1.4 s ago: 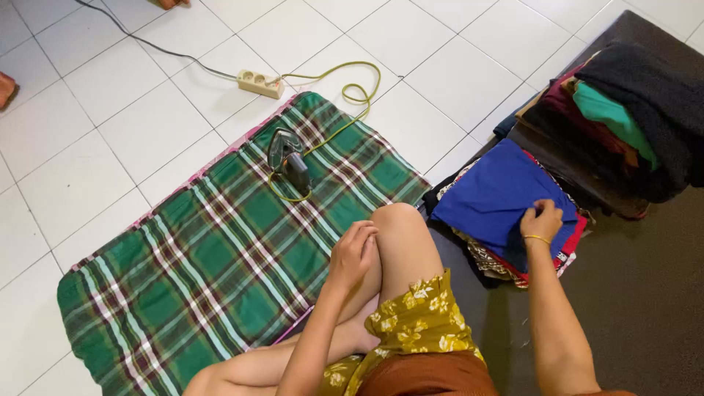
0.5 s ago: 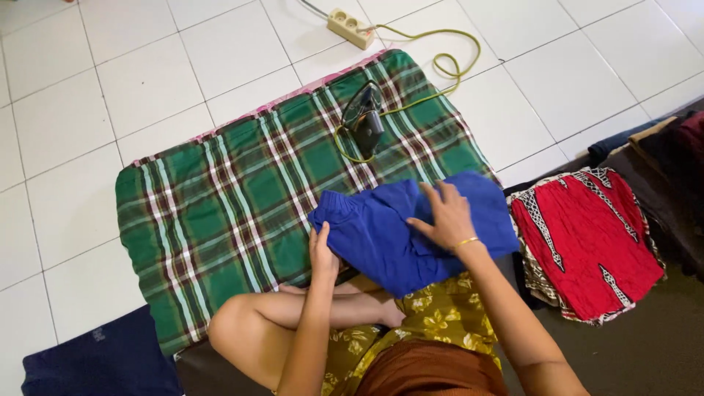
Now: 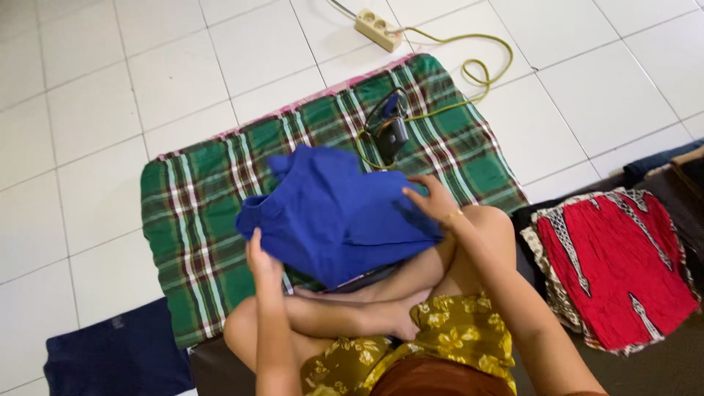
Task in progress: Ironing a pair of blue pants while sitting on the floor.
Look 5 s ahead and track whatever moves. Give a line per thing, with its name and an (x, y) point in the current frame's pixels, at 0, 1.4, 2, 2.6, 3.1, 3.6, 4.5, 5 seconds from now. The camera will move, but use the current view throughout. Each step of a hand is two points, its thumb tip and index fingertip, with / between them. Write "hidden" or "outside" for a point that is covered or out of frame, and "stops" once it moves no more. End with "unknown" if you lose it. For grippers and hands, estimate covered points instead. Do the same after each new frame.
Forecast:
blue pants: (336, 217) (303, 209) (346, 212) (332, 235) (348, 233) (314, 145) (305, 188) (304, 193)
left hand: (259, 229)/(260, 217) (372, 201)/(360, 184) (292, 204)/(266, 182) (210, 301)/(202, 300) (241, 245)/(236, 237) (199, 189)/(178, 182) (194, 298)/(206, 283) (316, 218)/(320, 201)
right hand: (404, 191)/(410, 175) (522, 182)/(528, 180) (432, 178)/(421, 162) (451, 176)/(448, 168) (440, 171)/(439, 160) (453, 116)/(439, 100) (482, 213)/(467, 209) (402, 173)/(399, 169)

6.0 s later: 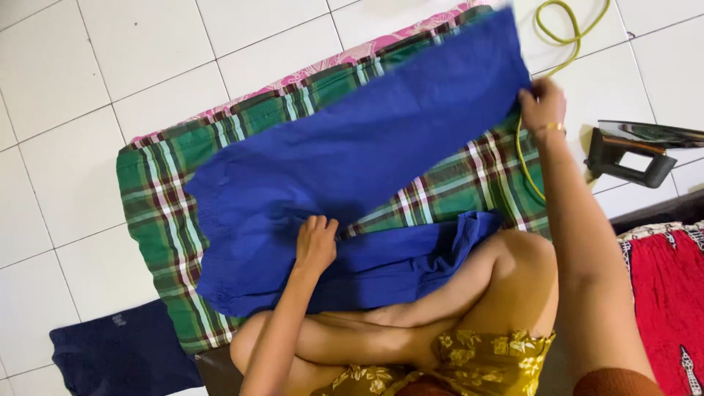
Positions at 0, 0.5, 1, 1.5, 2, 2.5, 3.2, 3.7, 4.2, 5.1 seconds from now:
blue pants: (336, 196) (343, 213) (341, 218) (345, 216) (345, 213) (349, 208) (344, 202) stops
black and yellow electric iron: (638, 151) (638, 151) (638, 151) (638, 151) (638, 151) (638, 151) (674, 149) (467, 161) (478, 117) (509, 118)
left hand: (331, 237)/(333, 221) (347, 259)/(343, 250) (206, 186)/(205, 182) (220, 186)/(205, 173) (292, 181)/(267, 159) (372, 167)/(349, 134) (395, 212)/(383, 183) (374, 192)/(354, 172) (354, 191)/(332, 174) (349, 190)/(330, 173)
right hand: (521, 89)/(530, 85) (455, 164)/(460, 131) (476, 89)/(481, 73) (483, 82)/(489, 58) (460, 97)/(486, 68) (481, 130)/(491, 101) (664, 164)/(692, 163) (430, 173)/(441, 155) (456, 112)/(482, 101) (503, 111)/(534, 105)

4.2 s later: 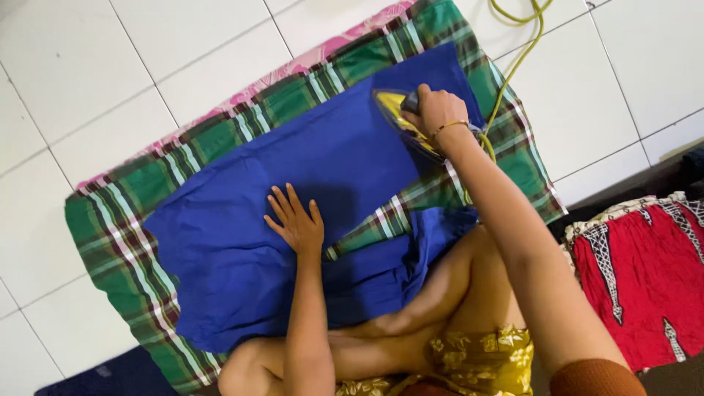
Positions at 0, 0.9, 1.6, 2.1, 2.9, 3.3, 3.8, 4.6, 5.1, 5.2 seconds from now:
black and yellow electric iron: (418, 121) (454, 117) (453, 111) (448, 92) (436, 104) (419, 93) (427, 127) (437, 152) (409, 121) (409, 119)
left hand: (314, 202)/(288, 187) (309, 201)/(286, 186) (311, 204)/(288, 187) (311, 205)/(288, 188) (312, 206)/(288, 191) (313, 206)/(291, 191) (315, 204)/(290, 187) (311, 201)/(287, 187) (248, 248)/(242, 237) (202, 263)/(187, 256)
right hand: (403, 111)/(427, 98) (450, 105)/(479, 96) (454, 98)/(480, 88) (449, 72)/(481, 70) (438, 95)/(459, 86) (415, 76)/(444, 67) (433, 125)/(457, 112) (438, 154)/(454, 136) (407, 102)/(433, 89) (410, 99)/(437, 87)

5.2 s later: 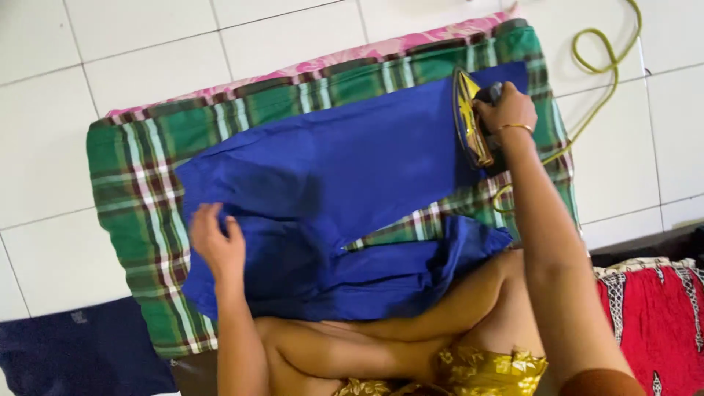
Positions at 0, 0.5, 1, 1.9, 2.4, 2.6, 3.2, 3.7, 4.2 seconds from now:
blue pants: (341, 207) (356, 212) (350, 212) (354, 211) (362, 205) (362, 200) (357, 201) (352, 195) (353, 194)
black and yellow electric iron: (480, 119) (341, 138) (377, 126) (388, 124) (413, 137) (306, 177) (401, 197) (280, 214) (376, 229)
left hand: (231, 215)/(218, 203) (205, 181)/(194, 178) (200, 182)/(195, 183) (195, 185)/(193, 188) (201, 193)/(197, 201) (208, 210)/(204, 215) (202, 212)/(198, 218) (195, 232)/(190, 242) (195, 228)/(195, 238)
right hand: (476, 102)/(504, 96) (327, 147)/(344, 123) (360, 129)/(377, 107) (370, 131)/(391, 108) (398, 141)/(422, 121) (287, 192)/(296, 169) (385, 206)/(404, 181) (251, 230)/(266, 209) (354, 242)/(371, 222)

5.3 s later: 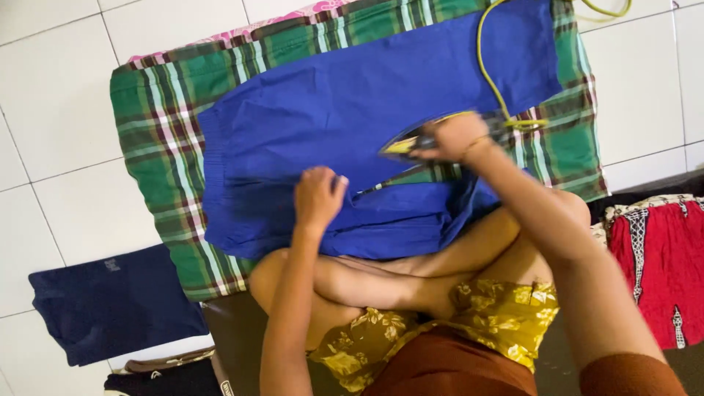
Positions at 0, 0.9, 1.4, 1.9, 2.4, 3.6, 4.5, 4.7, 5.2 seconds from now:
black and yellow electric iron: (438, 139) (474, 111) (303, 122) (437, 82) (296, 97) (282, 81) (302, 80) (390, 62) (389, 101)
left hand: (342, 179)/(330, 177) (286, 149)/(269, 137) (221, 150)/(208, 149) (221, 147)/(209, 144) (229, 152)/(218, 134) (231, 144)/(216, 131) (246, 145)/(213, 135) (246, 144)/(213, 133) (216, 141)/(208, 141)
right hand: (414, 158)/(429, 134) (454, 119)/(478, 94) (272, 140)/(291, 119) (418, 93)/(441, 69) (263, 111)/(284, 92) (253, 102)/(269, 81) (271, 92)/(292, 72) (368, 55)/(394, 40) (373, 110)/(393, 86)

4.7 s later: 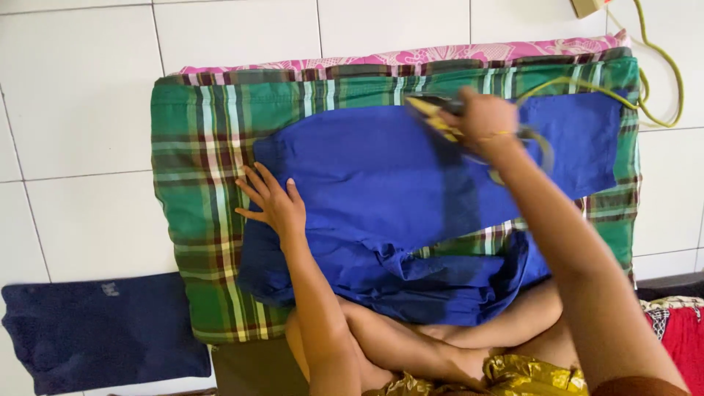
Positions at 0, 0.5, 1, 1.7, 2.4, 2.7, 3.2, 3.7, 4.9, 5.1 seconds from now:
black and yellow electric iron: (458, 123) (451, 162) (334, 152) (418, 188) (473, 211) (491, 182) (539, 160) (541, 140) (601, 130) (589, 146)
left hand: (290, 179)/(257, 163) (263, 176)/(254, 174) (262, 177)/(255, 174) (341, 175)/(326, 156) (388, 188)/(367, 159) (385, 190)/(366, 160) (382, 188)/(364, 159) (380, 190)/(363, 161) stops
right hand: (437, 113)/(464, 103) (434, 169)/(456, 147) (308, 151)/(331, 137) (394, 195)/(420, 181) (455, 229)/(472, 204) (476, 184)/(500, 175) (532, 154)/(548, 143) (538, 131)/(566, 126) (603, 112)/(634, 115) (587, 140)/(611, 134)

